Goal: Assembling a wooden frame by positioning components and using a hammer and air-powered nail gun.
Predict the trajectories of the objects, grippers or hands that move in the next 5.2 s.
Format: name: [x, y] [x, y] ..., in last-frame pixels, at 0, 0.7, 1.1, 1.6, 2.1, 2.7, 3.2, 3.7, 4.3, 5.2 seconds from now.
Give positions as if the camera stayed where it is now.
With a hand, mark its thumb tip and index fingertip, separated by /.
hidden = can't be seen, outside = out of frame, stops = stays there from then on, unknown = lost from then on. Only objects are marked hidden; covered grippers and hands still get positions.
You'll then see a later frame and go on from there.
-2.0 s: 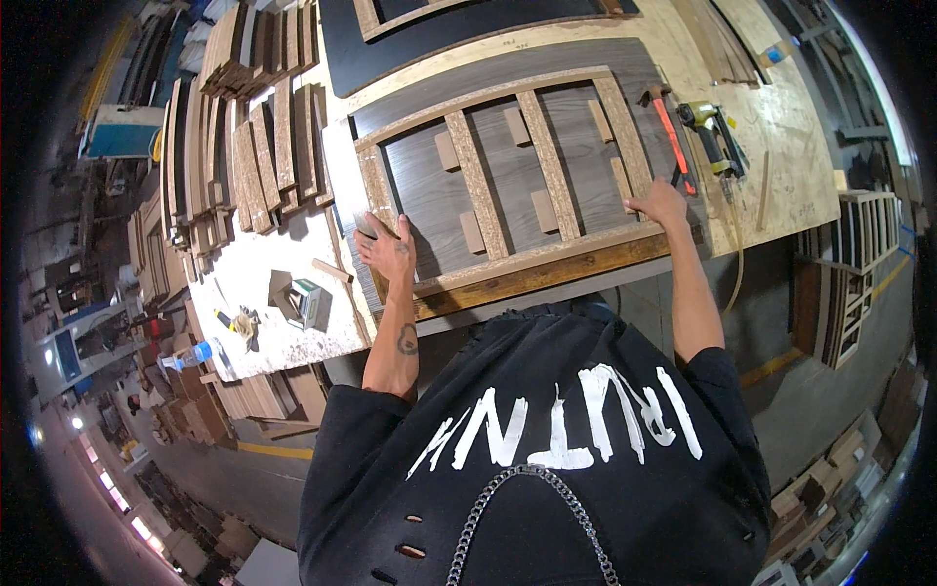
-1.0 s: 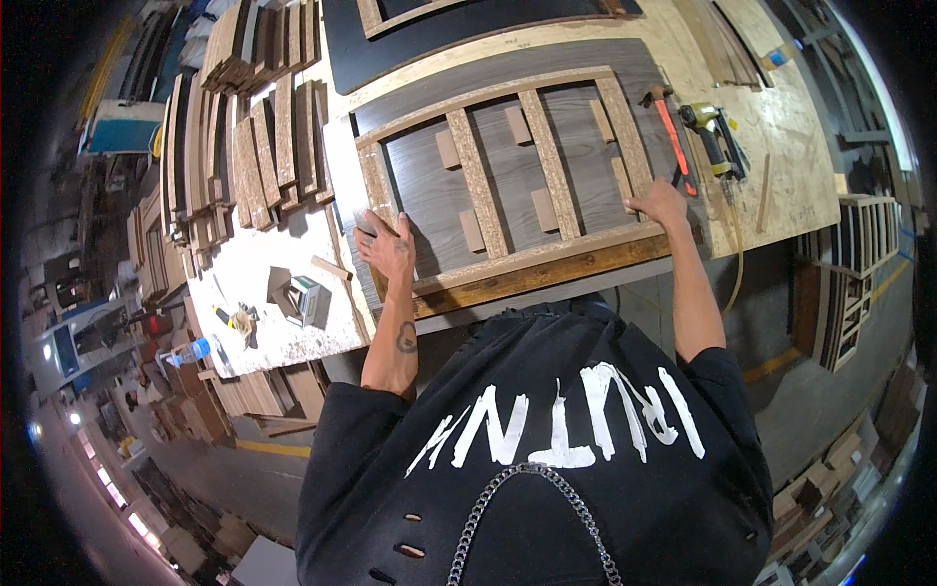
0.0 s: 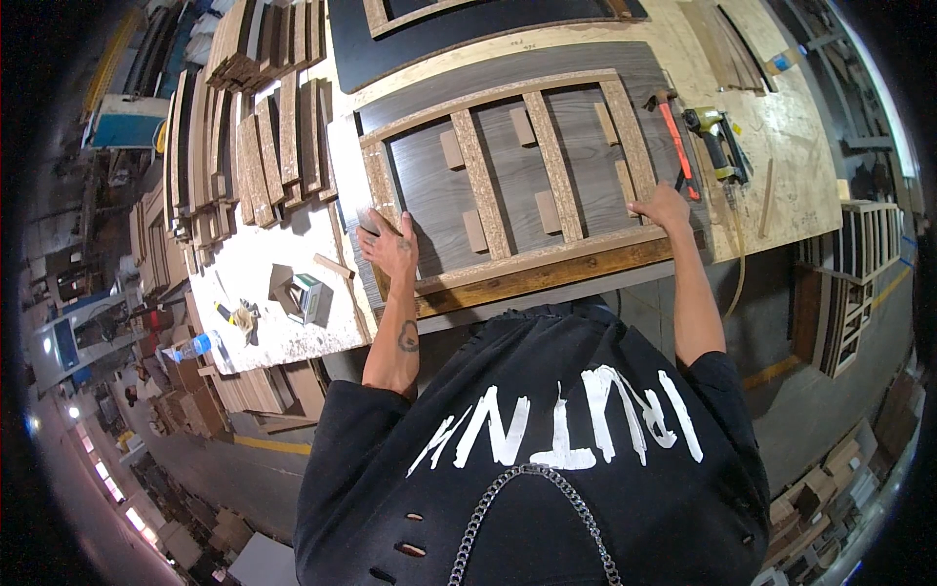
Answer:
ladder-shaped wooden frame: [509, 177] [509, 176] [508, 176] [509, 176] [511, 177] [513, 175] [514, 168] [513, 176] [515, 81] [521, 171]

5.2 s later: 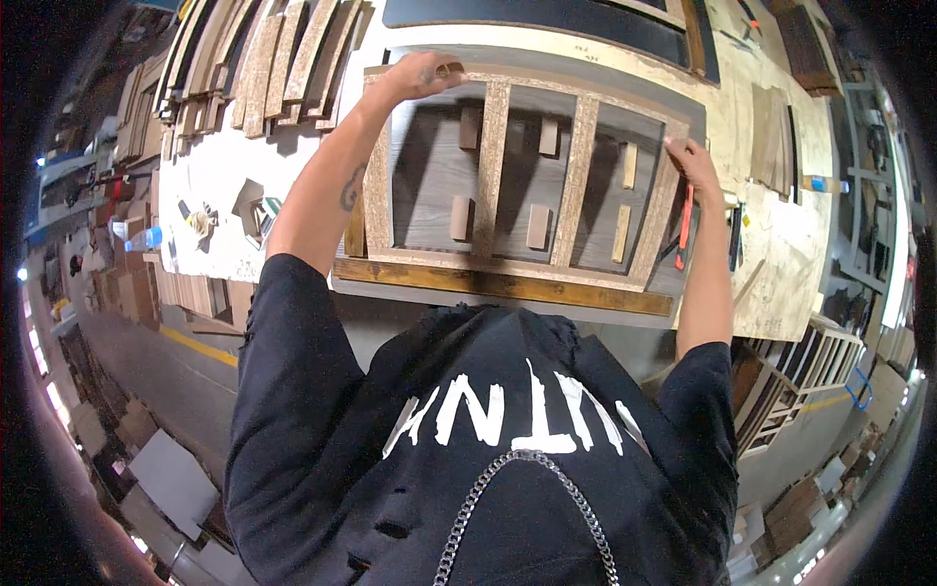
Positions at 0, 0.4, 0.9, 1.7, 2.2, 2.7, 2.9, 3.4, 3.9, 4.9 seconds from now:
left hand: [469, 81]/[454, 72] [466, 215]/[459, 206] [450, 254]/[446, 242] [456, 307]/[428, 284] [477, 316]/[448, 278] [484, 313]/[451, 274] [491, 314]/[452, 281] [469, 337]/[477, 304] [330, 243]/[321, 229] [334, 248]/[323, 232]
right hand: [666, 142]/[671, 146] [632, 226]/[658, 225] [629, 253]/[650, 260] [607, 325]/[636, 310] [610, 327]/[638, 309] [614, 318]/[639, 300] [615, 309]/[637, 299] [589, 303]/[635, 293] [552, 308]/[596, 292] [531, 305]/[573, 297]

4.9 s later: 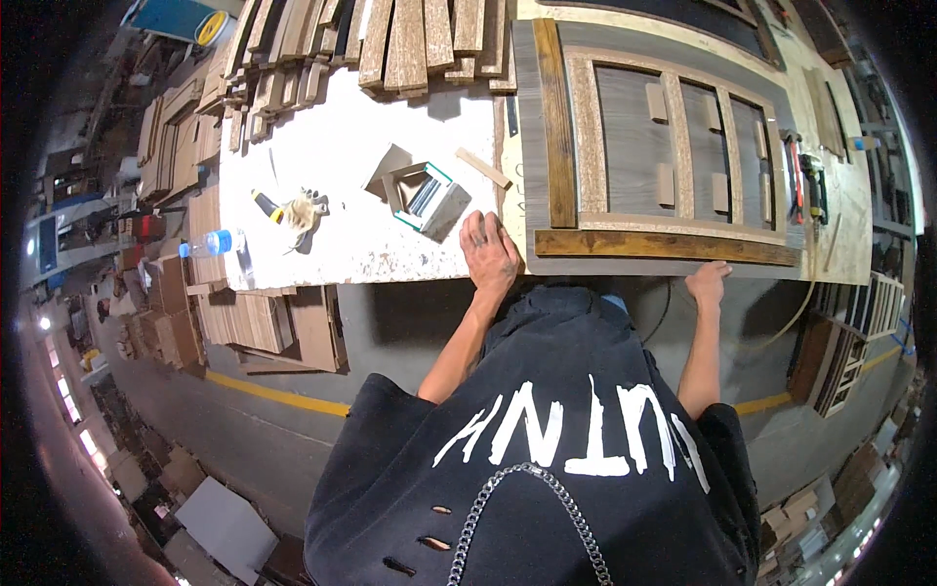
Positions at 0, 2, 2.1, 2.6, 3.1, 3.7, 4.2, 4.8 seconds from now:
ladder-shaped wooden frame: [691, 149] [685, 150] [682, 148] [668, 146] [669, 146] stops
left hand: [503, 235]/[493, 215] [565, 189]/[548, 162] [575, 182]/[555, 154] [570, 151]/[527, 139] [563, 151]/[518, 140] [560, 180]/[531, 165] [556, 190]/[527, 183] [546, 188]/[516, 184]
right hand: [692, 277]/[724, 263] [674, 232]/[669, 224] [695, 227]/[692, 220] [767, 210]/[774, 201] [770, 209]/[772, 195] [763, 232]/[771, 213] stops

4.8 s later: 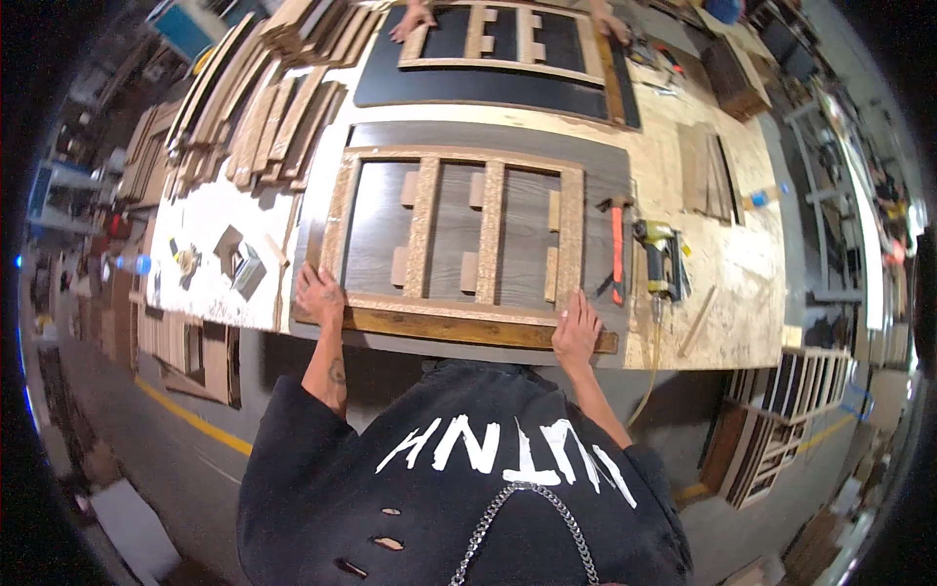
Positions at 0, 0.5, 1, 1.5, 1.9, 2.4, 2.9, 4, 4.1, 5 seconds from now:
ladder-shaped wooden frame: [457, 233] [457, 229] [454, 231] [456, 235] [458, 231] [464, 160] [482, 156] [472, 234] [467, 234] [458, 234]
left hand: [323, 268]/[306, 263] [322, 269]/[305, 263] [354, 233]/[340, 225] [346, 217]/[332, 214] [342, 219]/[330, 213] [273, 115]/[258, 138] [263, 134]/[291, 129] [391, 291]/[384, 295] [384, 292]/[379, 294] [382, 296]/[377, 296]
right hand: [567, 313]/[578, 292] [570, 313]/[578, 291] [560, 269]/[582, 260] [559, 232]/[584, 230] [560, 230]/[589, 226] [605, 171]/[645, 167] [679, 204]/[661, 175] [575, 267]/[599, 262] [570, 268]/[591, 265] [562, 253]/[584, 254]

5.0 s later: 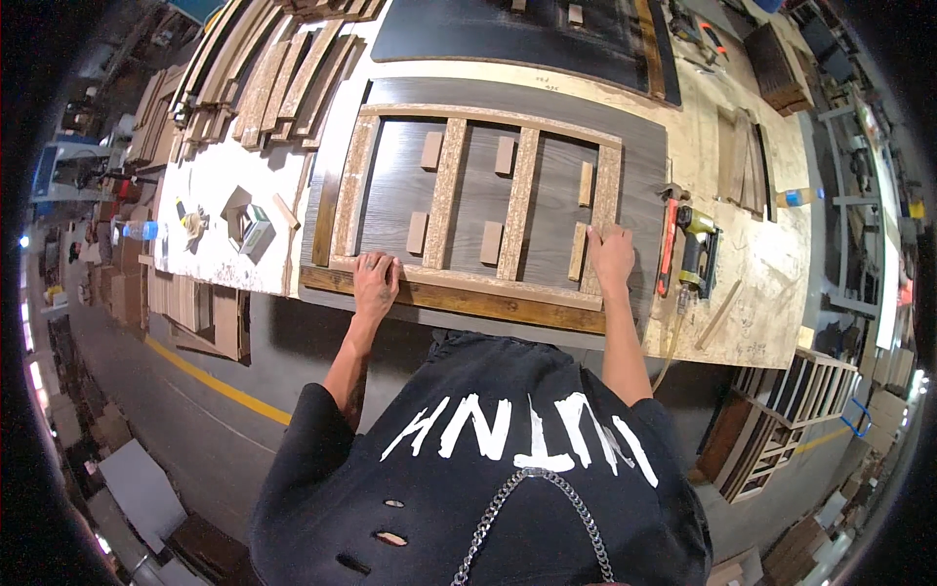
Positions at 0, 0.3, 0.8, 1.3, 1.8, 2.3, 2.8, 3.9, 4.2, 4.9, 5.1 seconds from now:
left hand: [396, 260]/[392, 260] [384, 255]/[378, 252] [322, 267]/[305, 266] [321, 261]/[304, 260] [318, 262]/[302, 260] [317, 263]/[301, 261] [317, 261]/[301, 260] [466, 228]/[466, 219] [329, 242]/[314, 238] [328, 256]/[312, 252] [328, 262]/[313, 258]
right hand: [590, 227]/[612, 229] [592, 225]/[607, 232] [626, 297]/[639, 287] [626, 292]/[639, 283] [624, 295]/[638, 284] [623, 295]/[637, 284] [624, 294]/[639, 282] [550, 258]/[547, 240] [640, 279]/[651, 270] [634, 282]/[652, 272] [631, 287]/[649, 277]

